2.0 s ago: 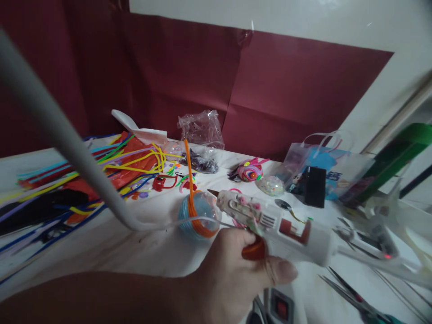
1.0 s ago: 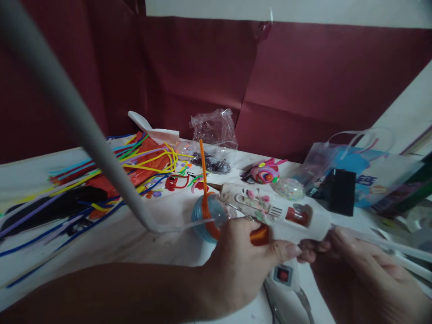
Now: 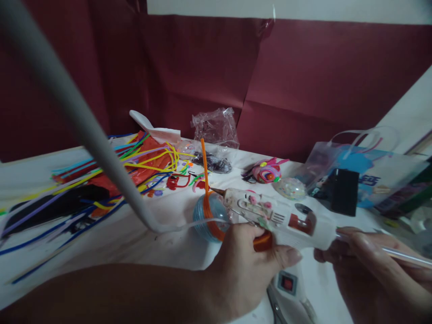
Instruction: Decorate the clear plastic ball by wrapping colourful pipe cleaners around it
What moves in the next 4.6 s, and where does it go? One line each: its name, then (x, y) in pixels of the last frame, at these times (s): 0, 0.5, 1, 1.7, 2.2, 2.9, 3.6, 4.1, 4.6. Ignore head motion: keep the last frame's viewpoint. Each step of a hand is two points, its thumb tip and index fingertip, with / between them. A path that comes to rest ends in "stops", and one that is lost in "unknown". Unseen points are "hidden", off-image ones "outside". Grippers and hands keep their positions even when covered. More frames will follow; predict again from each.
translucent glue stick: (385, 251) (383, 253) (384, 253) (383, 256) (381, 257) (382, 261) (383, 263) (378, 258) (380, 254)
left hand: (306, 250)/(299, 245) (302, 243)/(297, 241) (305, 251)/(301, 241) (305, 251)/(302, 239) (305, 250)/(301, 248) (310, 254)/(306, 238) (306, 258)/(309, 235) (303, 256)/(301, 240) (313, 252)/(297, 255)
right hand: (346, 238)/(346, 244) (352, 234)/(334, 236) (344, 241)/(339, 248) (343, 233)/(345, 253) (351, 235)/(339, 245) (333, 245)/(350, 250) (339, 249)/(345, 257) (334, 240)/(334, 254) (292, 252)/(289, 263)

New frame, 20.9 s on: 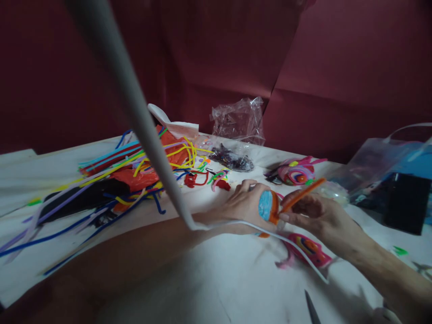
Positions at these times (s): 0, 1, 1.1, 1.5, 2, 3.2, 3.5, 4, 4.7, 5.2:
orange pipe cleaner: (286, 207) (284, 203) (284, 203) (281, 200) (281, 201) (280, 198) stops
left hand: (278, 234)/(272, 193) (282, 233)/(277, 194) (281, 236)/(276, 196) (279, 229)/(272, 193) (278, 229)/(274, 195) (274, 222)/(267, 193) (274, 220)/(266, 192) stops
right hand: (277, 213)/(283, 211) (277, 210)/(277, 204) (278, 209)/(277, 203) (278, 210)/(276, 203) (274, 210)/(278, 206) (288, 216)/(283, 224) (290, 212)/(283, 218) (297, 225)/(281, 221) (297, 225)/(282, 218) (291, 217)/(286, 220)

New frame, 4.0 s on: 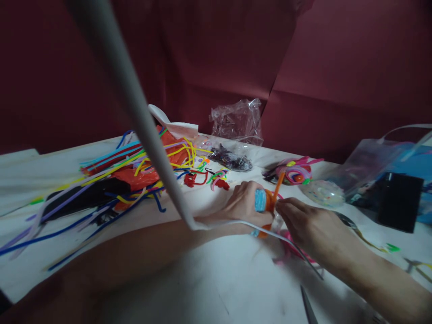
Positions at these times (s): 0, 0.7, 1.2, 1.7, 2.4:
right hand: (293, 222)/(278, 219) (293, 222)/(278, 216) (287, 214)/(283, 218) (291, 209)/(281, 208) (270, 194)/(279, 206)

